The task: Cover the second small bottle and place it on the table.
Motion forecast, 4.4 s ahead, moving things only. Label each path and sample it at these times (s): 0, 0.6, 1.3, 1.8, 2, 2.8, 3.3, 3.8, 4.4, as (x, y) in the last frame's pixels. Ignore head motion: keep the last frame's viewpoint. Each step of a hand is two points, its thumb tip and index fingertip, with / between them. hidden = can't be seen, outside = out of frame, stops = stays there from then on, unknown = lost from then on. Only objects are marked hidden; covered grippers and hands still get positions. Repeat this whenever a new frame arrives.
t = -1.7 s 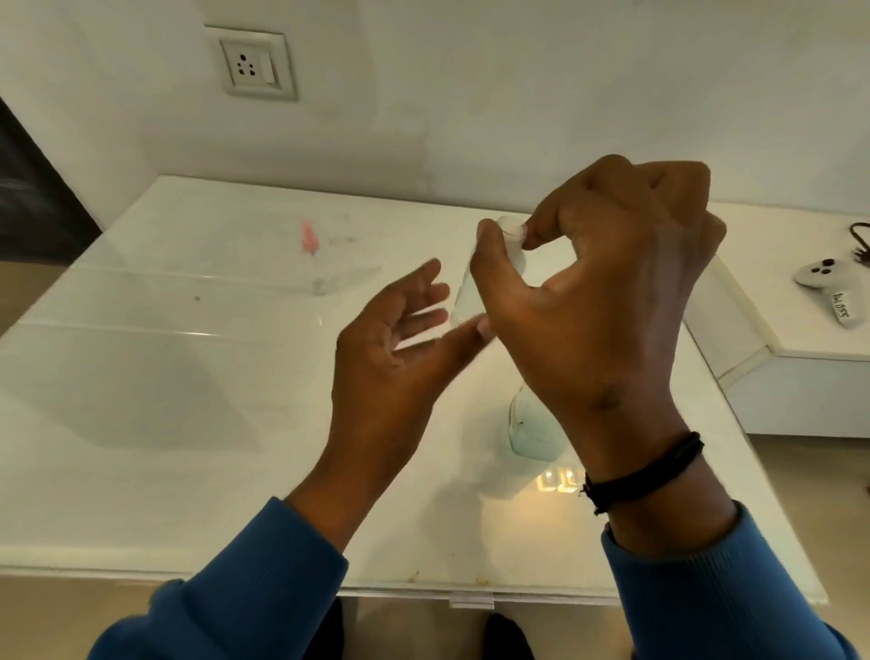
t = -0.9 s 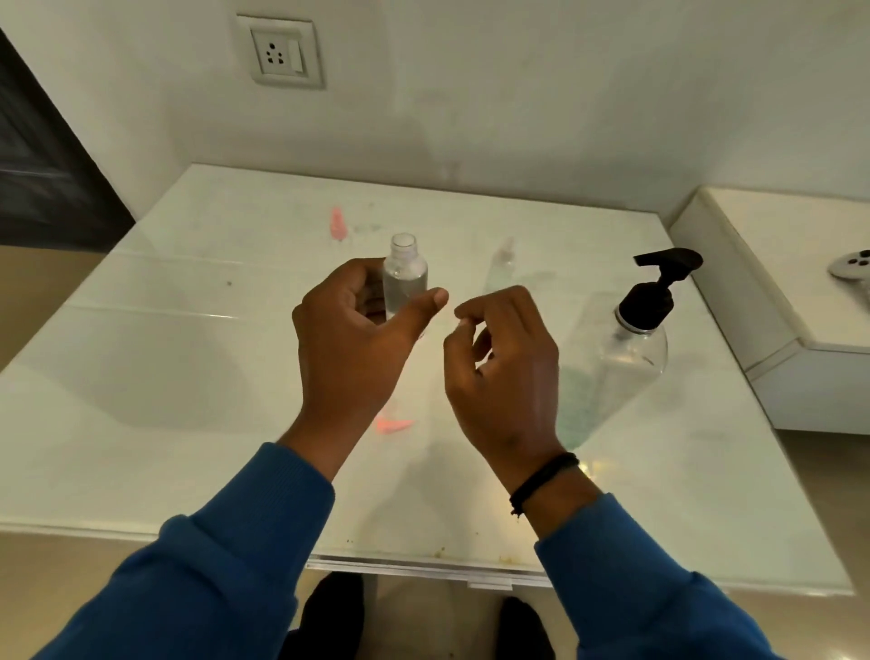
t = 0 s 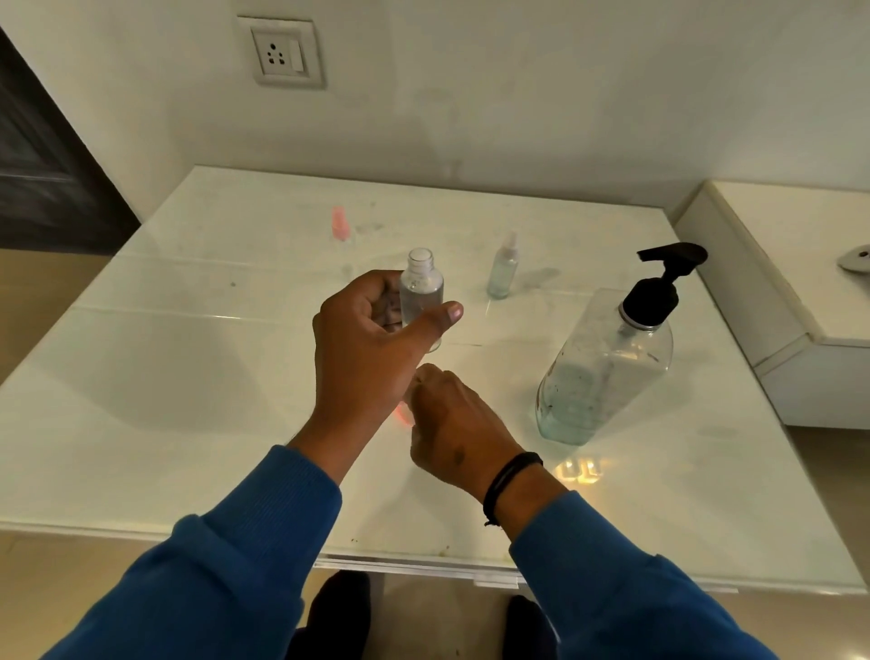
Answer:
small clear bottle with liquid: (421, 297) (423, 305) outside hidden hidden hidden hidden hidden hidden
pink pump cap: (404, 414) (438, 321) hidden hidden hidden hidden hidden hidden hidden
left hand: (455, 301)/(422, 286) (456, 309)/(432, 303) outside unknown
right hand: (425, 418)/(415, 405) (444, 367)/(444, 353) outside unknown

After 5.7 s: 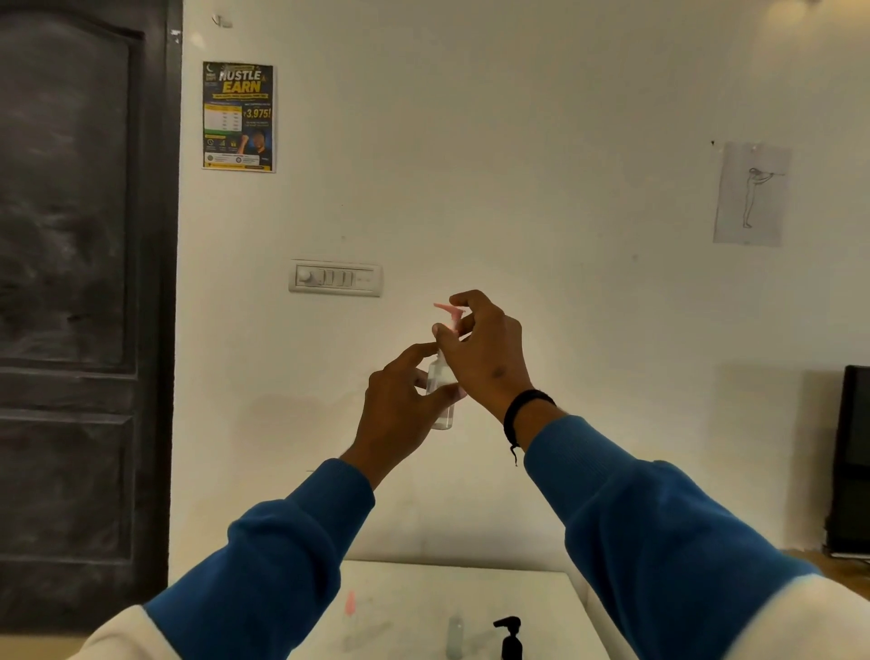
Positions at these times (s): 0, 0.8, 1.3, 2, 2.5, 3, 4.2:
small clear bottle with liquid: (440, 389) (436, 394) (437, 396) (434, 396) (432, 395) (433, 395) (437, 407)
pink pump cap: (453, 318) (442, 332) (446, 339) (447, 342) (443, 345) (445, 344) (450, 352)
left hand: (464, 379)/(437, 344) (454, 384)/(436, 356) (453, 386)/(438, 359) (449, 388)/(438, 363) (447, 389)/(440, 367) (449, 388)/(444, 366) (448, 402)/(448, 377)
right hand: (438, 319)/(452, 295) (437, 341)/(451, 313) (445, 346)/(455, 312) (444, 347)/(456, 317) (443, 350)/(451, 321) (443, 352)/(452, 320) (442, 360)/(451, 330)

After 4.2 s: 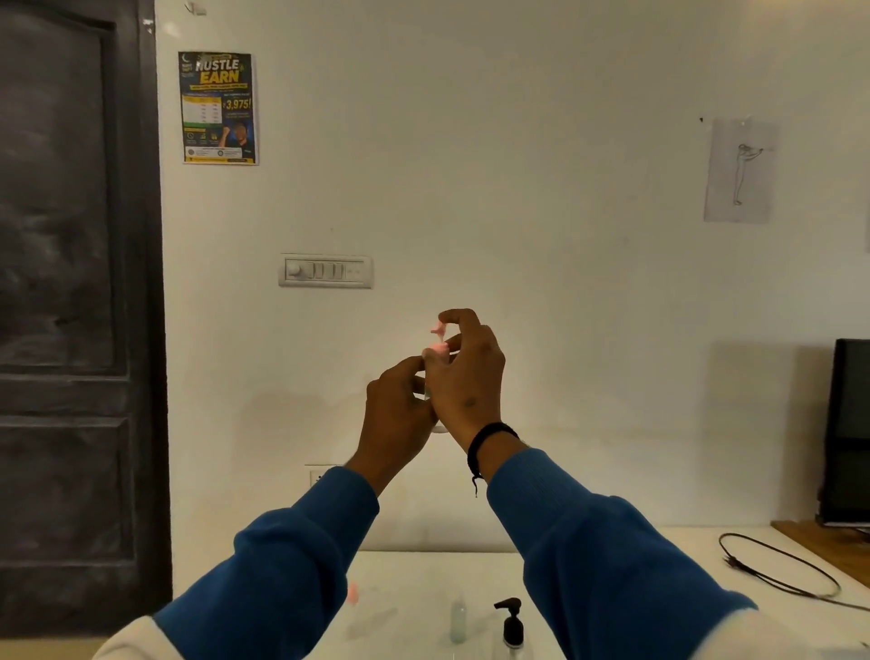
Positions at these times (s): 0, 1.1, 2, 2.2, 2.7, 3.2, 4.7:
small clear bottle with liquid: (428, 395) hidden (428, 395) (432, 400) (440, 404) (438, 404) (420, 567)
pink pump cap: (439, 339) (445, 344) (439, 344) (441, 347) (434, 345) (437, 345) (418, 537)
left hand: (439, 389)/(439, 365) (440, 389)/(442, 380) (436, 389)/(445, 380) (441, 391)/(438, 380) (447, 392)/(446, 379) (447, 391)/(446, 379) (428, 566)/(423, 545)
right hand: (431, 347)/(439, 316) (436, 354)/(444, 320) (442, 352)/(440, 322) (435, 357)/(441, 330) (424, 361)/(438, 347) (426, 359)/(432, 351) (421, 585)/(423, 555)

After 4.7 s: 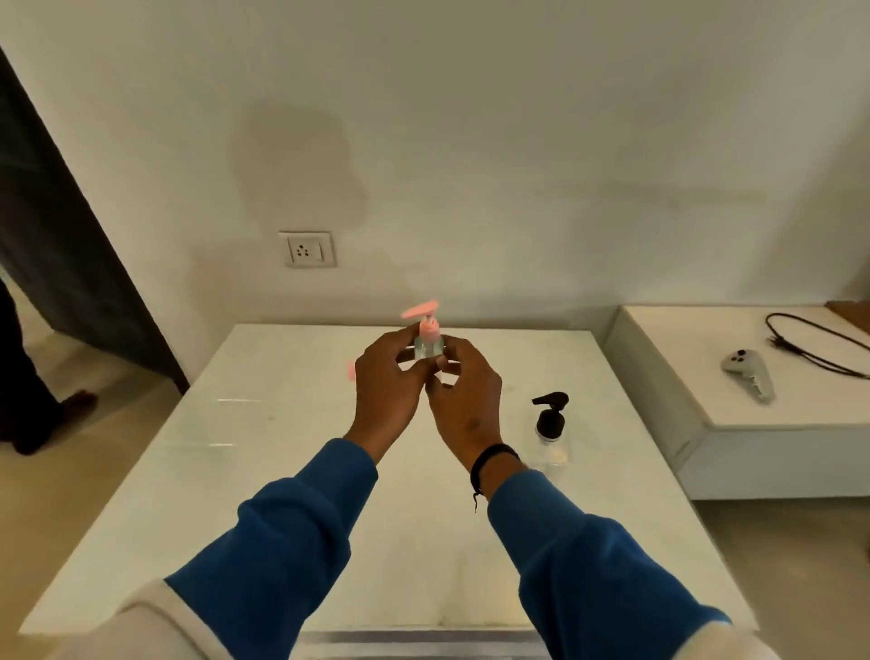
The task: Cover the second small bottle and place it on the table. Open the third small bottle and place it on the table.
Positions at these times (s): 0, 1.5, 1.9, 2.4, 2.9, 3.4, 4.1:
small clear bottle with liquid: (430, 355) (417, 388) stops
pink pump cap: (427, 320) (416, 367) stops
small empty clear bottle: (355, 394) (355, 394) (355, 394) (355, 389) (356, 399) (367, 387) (436, 64)
pink spray cap: (352, 370) (352, 370) (352, 370) (352, 371) (352, 380) (365, 359) outside
left hand: (441, 355)/(434, 329) (424, 389)/(417, 372) (379, 405)/(373, 403) (353, 397)/(338, 382) (357, 403)/(349, 395) (372, 392)/(357, 382) (478, 35)/(402, 18)
right hand: (431, 374)/(434, 340) (430, 397)/(421, 388) (389, 423)/(392, 418) (357, 389)/(368, 379) (359, 401)/(366, 390) (370, 380)/(377, 368) outside

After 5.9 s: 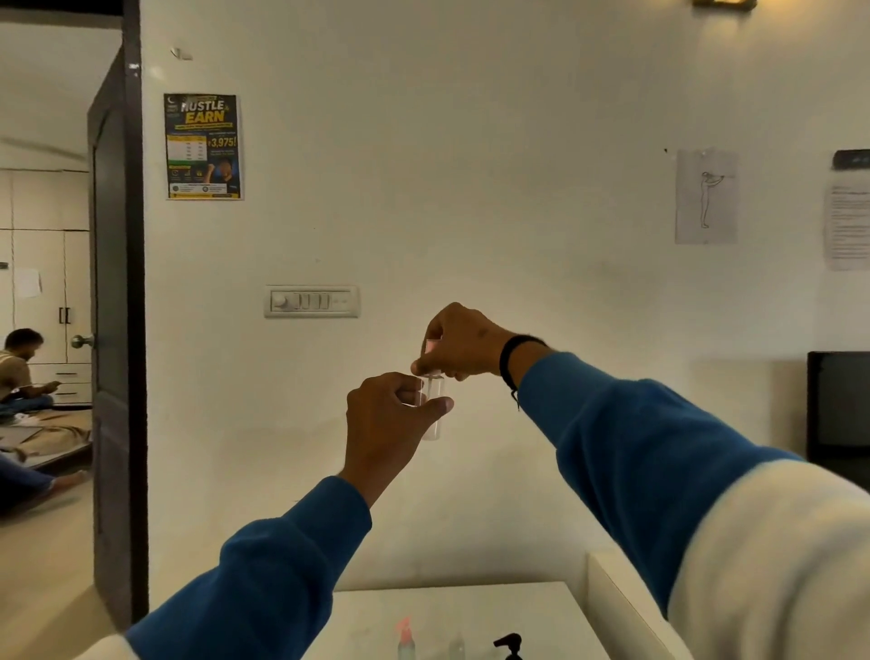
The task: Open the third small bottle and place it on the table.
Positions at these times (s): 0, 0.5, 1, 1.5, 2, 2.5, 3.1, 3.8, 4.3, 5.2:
small empty clear bottle: (432, 406) (446, 404) (447, 402) (447, 402) (446, 407) (445, 408) (447, 409) (448, 415) (447, 421) (447, 429)
pink spray cap: (431, 352) (447, 353) (447, 358) (446, 358) (444, 363) (444, 365) (445, 365) (444, 366) (443, 374) (445, 384)
left hand: (451, 392)/(422, 387) (463, 388)/(435, 383) (466, 389)/(440, 388) (464, 387)/(435, 383) (462, 391)/(434, 385) (462, 395)/(436, 391) (466, 395)/(439, 392) (466, 401)/(440, 397) (465, 407)/(438, 404) (467, 416)/(440, 413)
right hand: (415, 368)/(432, 364) (433, 365)/(435, 357) (430, 362)/(437, 356) (423, 360)/(432, 352) (419, 362)/(435, 355) (415, 365)/(444, 364) (430, 359)/(443, 365) (431, 375)/(430, 365) (426, 378)/(425, 373) (437, 383)/(429, 378)

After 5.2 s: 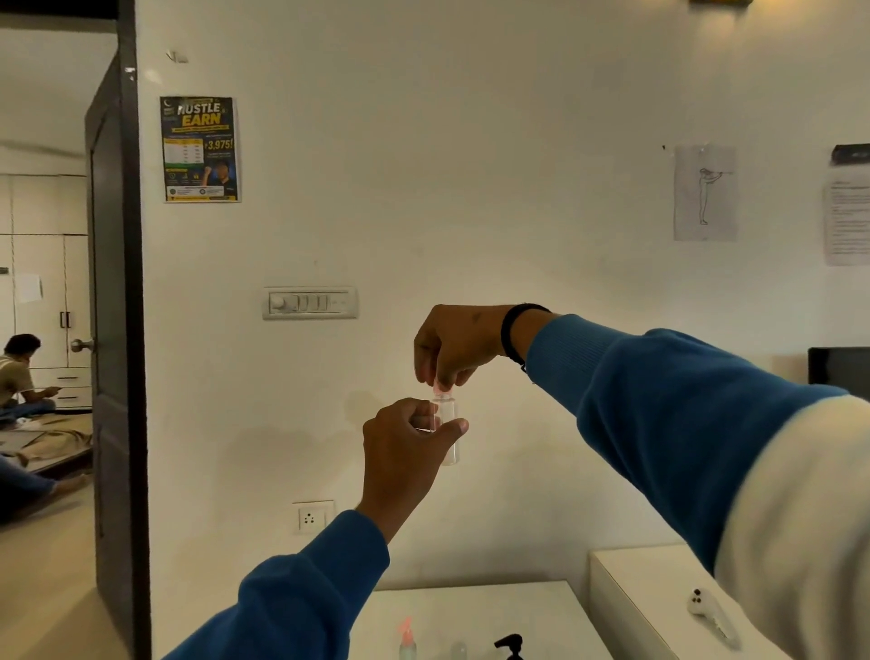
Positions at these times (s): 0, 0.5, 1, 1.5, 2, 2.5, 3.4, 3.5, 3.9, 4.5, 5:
pink spray cap: (442, 384) (443, 386) (445, 381) (446, 379) (448, 380) (446, 378) (443, 382) (446, 387) (448, 385) (449, 350) (470, 311)
right hand: (434, 382)/(426, 378) (422, 386)/(431, 378) (419, 381)/(442, 376) (426, 371)/(449, 374) (443, 382)/(443, 381) (439, 381)/(424, 377) (445, 387)/(432, 383) (424, 387)/(429, 375) (438, 388)/(449, 383) (452, 364)/(441, 358) (467, 329)/(459, 320)

